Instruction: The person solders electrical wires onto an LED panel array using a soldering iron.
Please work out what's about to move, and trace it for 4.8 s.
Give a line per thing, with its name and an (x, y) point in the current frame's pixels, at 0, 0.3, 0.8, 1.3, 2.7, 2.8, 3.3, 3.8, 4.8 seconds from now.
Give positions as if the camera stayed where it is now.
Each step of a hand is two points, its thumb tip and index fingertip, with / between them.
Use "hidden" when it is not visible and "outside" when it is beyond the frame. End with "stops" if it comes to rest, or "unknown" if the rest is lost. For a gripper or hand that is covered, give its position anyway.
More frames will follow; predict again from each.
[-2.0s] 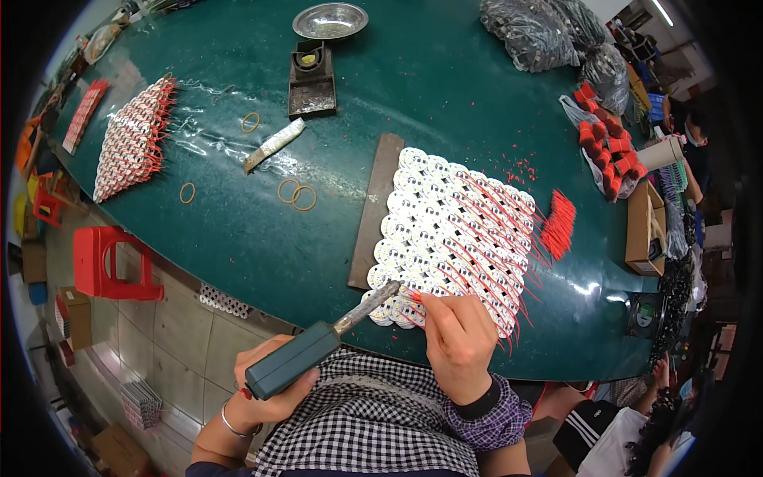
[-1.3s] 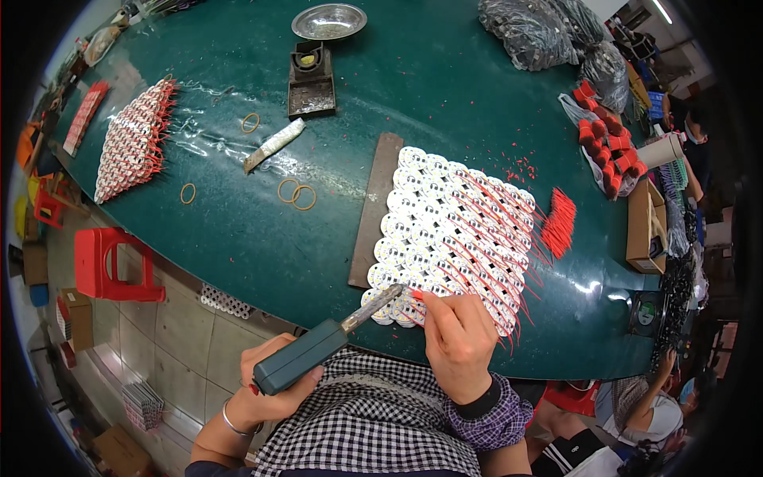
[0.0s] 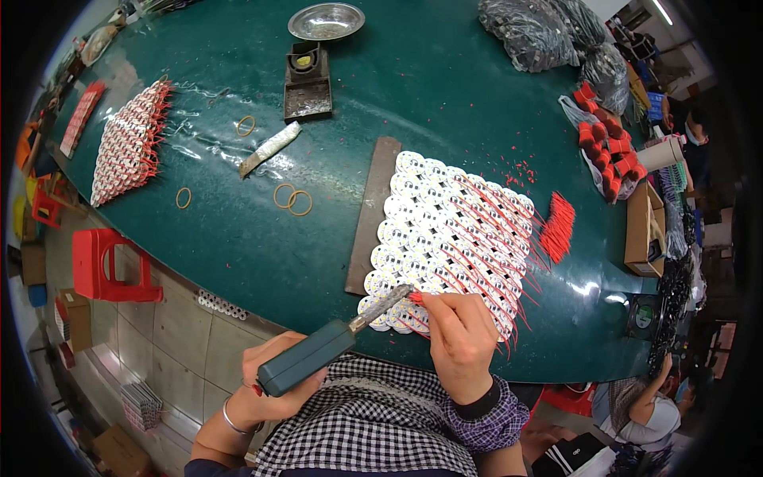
dark green soldering gun: (330, 341) (331, 341) (310, 337) (320, 329) (327, 330) (328, 330) (325, 328) (316, 331) (332, 323)
small bunch of red wires: (416, 297) (416, 297) (423, 300) (414, 282) (413, 280) (414, 280) (413, 281) (412, 279) (422, 274)
left hand: (323, 372)/(315, 351) (324, 372)/(318, 355) (312, 372)/(304, 350) (315, 361)/(307, 339) (315, 362)/(309, 348) (314, 363)/(308, 348) (316, 357)/(312, 343) (312, 359)/(305, 344) (323, 355)/(319, 333)
right hand: (433, 312)/(429, 295) (432, 311)/(429, 295) (440, 311)/(439, 294) (435, 297)/(429, 277) (434, 296)/(428, 276) (434, 296)/(429, 277) (433, 296)/(428, 277) (432, 294)/(427, 276) (436, 289)/(435, 272)

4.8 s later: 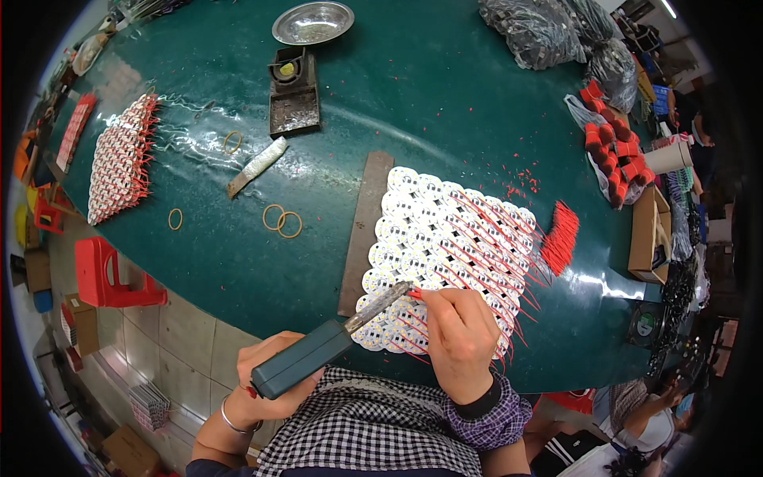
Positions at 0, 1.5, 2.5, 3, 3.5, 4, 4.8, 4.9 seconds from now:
dark green soldering gun: (327, 342) (320, 328) (326, 326) (317, 326) (277, 247) (287, 225) (292, 233) (292, 236)
small bunch of red wires: (416, 293) (412, 275) (412, 276) (409, 274) (413, 267) (537, 271) hidden hidden
left hand: (319, 373)/(314, 353) (315, 362)/(307, 338) (316, 357)/(310, 342) (313, 359)/(305, 343) (293, 301)/(286, 272) (264, 291)/(258, 304) (270, 299)/(265, 286) (271, 301)/(265, 283)
right hand: (430, 308)/(429, 293) (426, 287)/(426, 271) (428, 290)/(423, 272) (426, 290)/(421, 272) (421, 288)/(427, 272) (537, 296)/(541, 278) (545, 313)/(545, 310) (541, 313)/(542, 312)

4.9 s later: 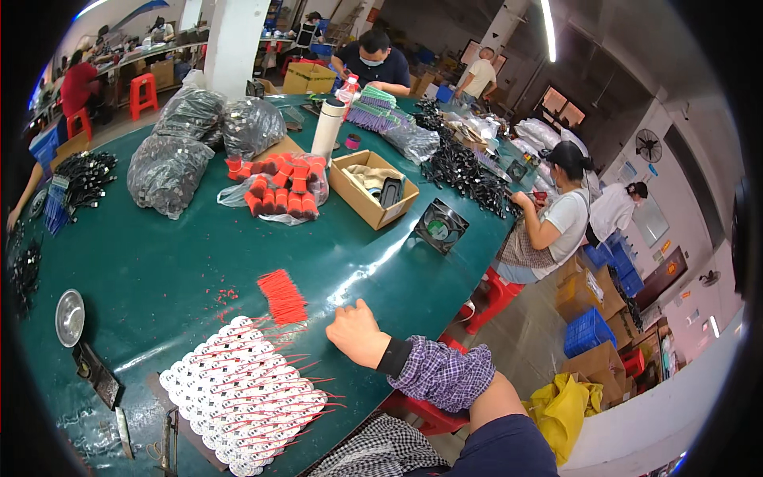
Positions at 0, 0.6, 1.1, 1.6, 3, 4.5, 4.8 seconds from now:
dark green soldering gun: (170, 453) (162, 467) (160, 476) outside (171, 466) (196, 465) (197, 470)
left hand: outside outside outside outside outside/(191, 466) outside/(209, 471) outside/(212, 476)
right hand: (347, 336)/(345, 335) (346, 327)/(347, 324) (344, 328)/(343, 328) (268, 361)/(257, 355) outside/(226, 476) outside outside

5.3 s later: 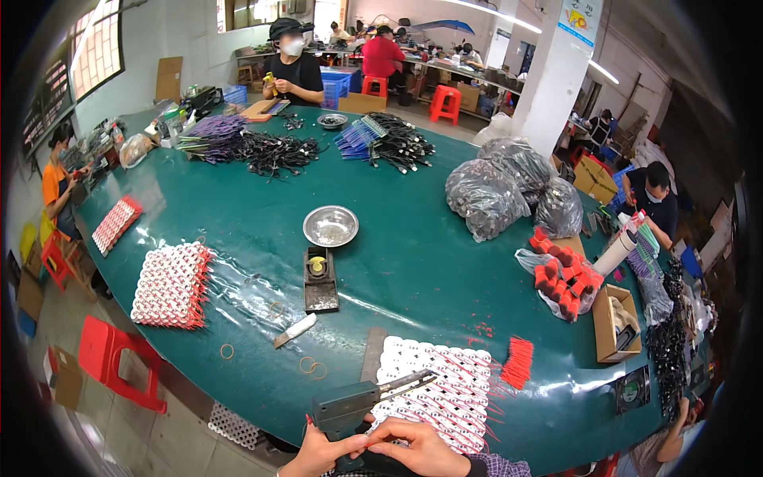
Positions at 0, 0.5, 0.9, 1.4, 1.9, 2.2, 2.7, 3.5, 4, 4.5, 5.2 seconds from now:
dark green soldering gun: (358, 401) (326, 403) (335, 416) (349, 425) (345, 427) (348, 424) (344, 424) (342, 425) (326, 415) (342, 410) (337, 416)
left hand: (361, 434)/(360, 414) (332, 433)/(328, 404) (341, 441)/(334, 426) (344, 445)/(342, 437) (342, 446)/(339, 436) (343, 445)/(341, 436) (343, 443)/(340, 436) (342, 445)/(340, 433) (334, 444)/(328, 420) (343, 433)/(340, 418) (340, 438)/(336, 425)
right hand: (373, 445)/(366, 442) (425, 395)/(425, 390) (418, 402)/(417, 395) (420, 404)/(416, 395) (419, 404)/(415, 394) (420, 403)/(416, 394) (420, 404)/(416, 393) (419, 405)/(415, 393) (442, 401)/(434, 389) (416, 389)/(412, 382) (416, 391)/(411, 382)

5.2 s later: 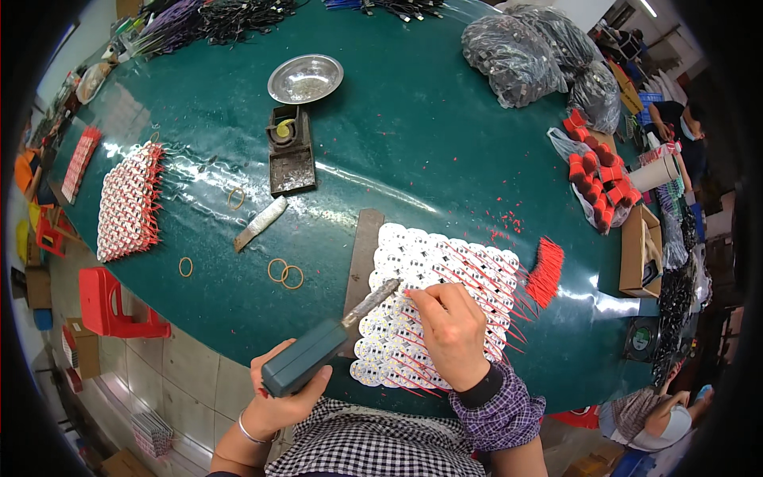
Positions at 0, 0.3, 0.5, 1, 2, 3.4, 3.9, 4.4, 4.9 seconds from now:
dark green soldering gun: (322, 342) (314, 342) (322, 337) (344, 332) (326, 319) (333, 316) (348, 312) stops
small bunch of red wires: (408, 293) (409, 294) (419, 287) (417, 286) (423, 272) stops
left hand: (327, 372)/(321, 354) (322, 372)/(317, 350) (328, 368)/(323, 348) (340, 364)/(333, 351) (333, 354)/(325, 333) (335, 348)/(329, 332) (345, 344)/(338, 330) stops
right hand: (423, 305)/(417, 293) (425, 303)/(421, 294) (431, 299)/(429, 289) (431, 300)/(427, 289) (439, 287)/(431, 277) (430, 279)/(426, 272) stops

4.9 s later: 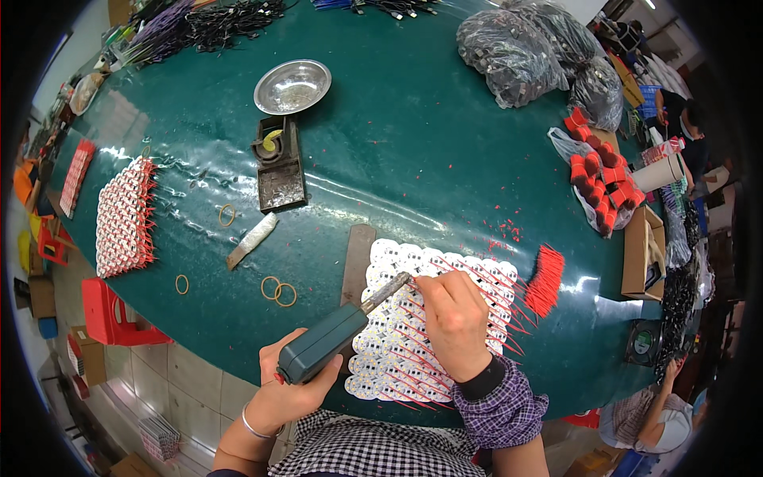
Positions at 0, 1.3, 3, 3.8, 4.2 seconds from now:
dark green soldering gun: (341, 328) (332, 307) (338, 302) (349, 301) (334, 304)
small bunch of red wires: (415, 280) (410, 263) (419, 261) stops
left hand: (337, 358)/(332, 348) (332, 343)/(327, 328) (338, 342)/(332, 324) (344, 337)/(337, 325) (334, 341)/(328, 323)
right hand: (428, 291)/(423, 282) (422, 273)/(420, 265) (431, 272)/(428, 260) (430, 274)/(426, 257) (427, 268)/(425, 260)

